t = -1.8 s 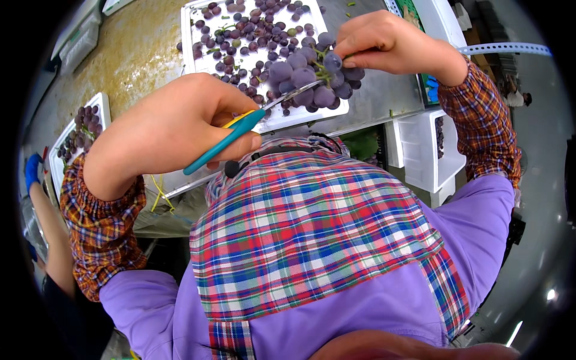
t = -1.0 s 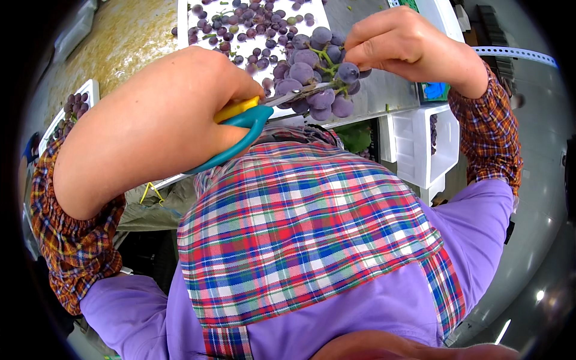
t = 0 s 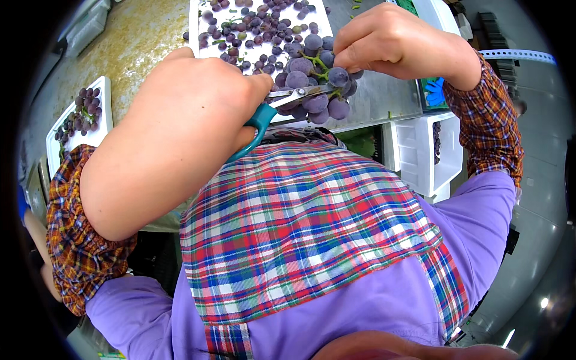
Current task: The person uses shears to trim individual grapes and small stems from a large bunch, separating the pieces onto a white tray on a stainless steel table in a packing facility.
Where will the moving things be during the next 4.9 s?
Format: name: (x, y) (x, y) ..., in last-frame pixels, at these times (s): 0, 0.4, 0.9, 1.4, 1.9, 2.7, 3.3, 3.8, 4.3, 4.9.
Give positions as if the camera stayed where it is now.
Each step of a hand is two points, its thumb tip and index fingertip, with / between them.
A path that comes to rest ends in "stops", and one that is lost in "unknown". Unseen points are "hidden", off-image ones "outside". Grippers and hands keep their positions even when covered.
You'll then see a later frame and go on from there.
teal and yellow shears: (269, 108) (242, 79) (244, 89) (259, 66) (266, 57) (315, 30) (284, 9) (272, 37) (253, 78) (264, 88)
large bunch of purple grapes: (317, 78) (324, 81) (333, 68) (329, 61) (324, 59) (320, 77) (314, 75) (317, 77) (328, 85) (330, 92)
left hand: (229, 120)/(253, 88) (204, 96)/(235, 59) (223, 108)/(234, 74) (235, 86)/(238, 57) (249, 67)/(245, 56) (305, 53)/(314, 22) (285, 35)/(282, 1) (269, 66)/(271, 42) (234, 97)/(244, 82) (244, 103)/(239, 91)
right hand: (360, 67)/(347, 63) (365, 67)/(355, 63) (356, 54)/(354, 43) (344, 47)/(343, 38) (336, 46)/(337, 39) (362, 79)/(352, 69) (364, 79)/(348, 68) (363, 82)/(351, 70) (368, 89)/(366, 81) (373, 99)/(374, 89)

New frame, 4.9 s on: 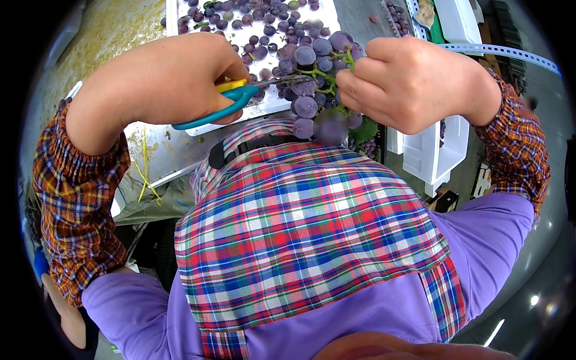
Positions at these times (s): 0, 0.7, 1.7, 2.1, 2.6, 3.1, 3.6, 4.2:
teal and yellow shears: (247, 87) (238, 96) (234, 94) (236, 88) (225, 91) (210, 104) (199, 106) (190, 127)
large bunch of purple grapes: (322, 86) (325, 99) (316, 86) (305, 92) (301, 87) (290, 94) (286, 70) (318, 80)
left hand: (225, 106)/(219, 93) (229, 125)/(241, 112) (220, 114)/(221, 110) (213, 102)/(212, 98) (212, 114)/(207, 107) (211, 131)/(203, 130) (195, 125)/(201, 137) (164, 128)/(204, 156)
right hand: (371, 95)/(373, 84) (369, 103)/(376, 92) (352, 95)/(349, 83) (357, 99)/(362, 88) (351, 96)/(358, 82) (340, 95)/(336, 83) (350, 82)/(337, 61) (364, 90)/(367, 60)

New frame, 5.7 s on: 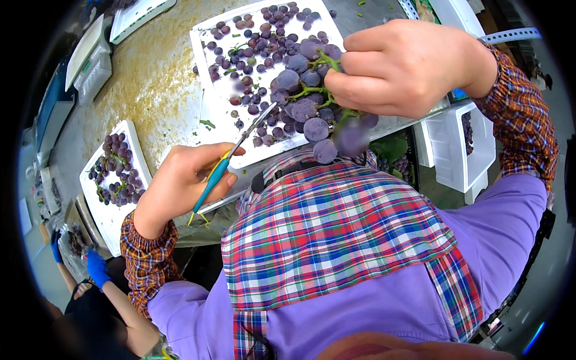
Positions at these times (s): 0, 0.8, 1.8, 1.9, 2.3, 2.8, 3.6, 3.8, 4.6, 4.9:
teal and yellow shears: (226, 159) (276, 150) (279, 138) (277, 142) (274, 151) (288, 153) (257, 142) (264, 140) (260, 142) (234, 129)
large bunch of purple grapes: (320, 99) (333, 92) (341, 96) (343, 96) (349, 98) (343, 106) (325, 117) (326, 116) (316, 116) (319, 111)
left hand: (230, 179)/(238, 154) (279, 169)/(278, 137) (285, 156)/(284, 130) (280, 156)/(280, 129) (276, 171)/(285, 149) (288, 177)/(297, 158) (279, 135)/(285, 162) (288, 131)/(291, 160) (279, 145)/(263, 171) (241, 146)/(244, 133)
right hand: (358, 92)/(338, 79) (377, 76)/(368, 67) (395, 84)/(378, 80) (393, 83)/(380, 80) (396, 81)/(384, 79) (388, 89)/(379, 84) (369, 112)/(361, 104) (365, 115)/(364, 106) (354, 113)/(346, 107) (361, 102)/(352, 97)

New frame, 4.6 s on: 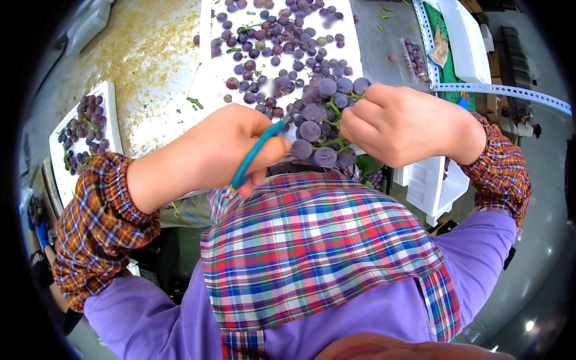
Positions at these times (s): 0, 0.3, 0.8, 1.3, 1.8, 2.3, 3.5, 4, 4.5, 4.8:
teal and yellow shears: (270, 137) (238, 115) (269, 124) (270, 125) (263, 121) (273, 125) (273, 116) (275, 118) (252, 92) (256, 90)
large bunch of purple grapes: (328, 121) (335, 118) (343, 118) (346, 121) (341, 119) (345, 121) (350, 119) (353, 121) (345, 137) (347, 139)
left hand: (291, 145)/(266, 168) (244, 135)/(247, 121) (249, 133)/(269, 102) (247, 137)/(274, 102) (240, 133)/(268, 99) (261, 140)/(269, 114) (261, 132)/(287, 99) (261, 131)/(284, 99) (247, 94)/(275, 71) (240, 94)/(279, 73)
right hand: (365, 128)/(361, 121) (376, 120)/(372, 115) (388, 118)/(385, 112) (391, 116)/(394, 113) (388, 115)/(386, 110) (386, 113)/(386, 105) (385, 116)/(386, 107) (389, 119)/(390, 110) (380, 129)/(385, 121) (375, 125)/(382, 119)

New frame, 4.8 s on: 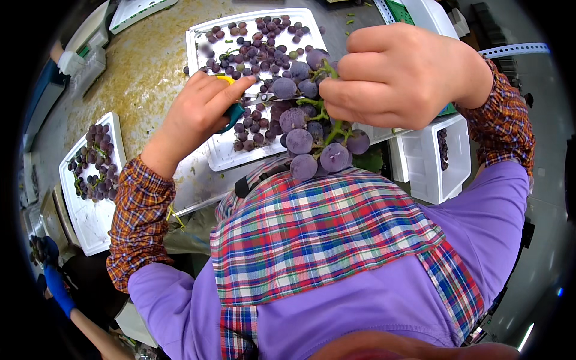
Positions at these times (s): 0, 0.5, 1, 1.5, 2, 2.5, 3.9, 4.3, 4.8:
teal and yellow shears: (237, 99) (240, 99) (234, 104) (284, 84) (303, 84) (297, 85) (310, 75) (327, 24) (263, 27)
large bunch of purple grapes: (315, 117) (322, 113) (325, 89) (323, 98) (320, 110) (305, 124) (328, 103) (340, 100) (312, 95)
left hand: (224, 106)/(253, 79) (226, 106)/(249, 84) (239, 114)/(242, 89) (306, 106)/(299, 57) (294, 99)/(302, 64) (292, 101)/(298, 66) (299, 91)/(308, 51) (336, 58)/(329, 18) (283, 56)/(275, 32)
right hand: (342, 99)/(342, 88) (351, 93)/(344, 84) (360, 77)/(353, 64) (355, 89)/(347, 82) (321, 85)/(311, 82) (301, 102)/(305, 98) (342, 35)/(320, 21) (345, 38)/(276, 44) unknown

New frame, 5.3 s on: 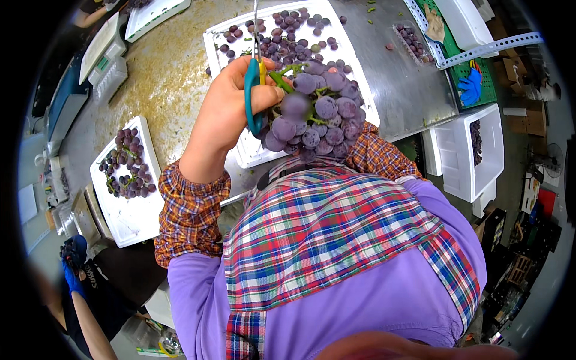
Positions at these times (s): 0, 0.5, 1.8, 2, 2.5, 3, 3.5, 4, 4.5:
teal and yellow shears: (256, 68) (259, 82) (275, 110) (273, 110) (268, 111) (281, 115) (275, 115) (264, 114) (243, 107)
large bunch of purple grapes: (313, 110) (326, 111) (336, 119) (337, 121) (332, 122) (337, 120) (335, 123) (326, 123) (315, 118)
left hand: (280, 91)/(277, 68) (291, 100)/(279, 78) (300, 120)/(296, 105) (294, 120)/(290, 106) (290, 119)/(287, 107) (305, 132)/(298, 109) (299, 128)/(292, 111) (288, 125)/(282, 109) (264, 114)/(265, 98)

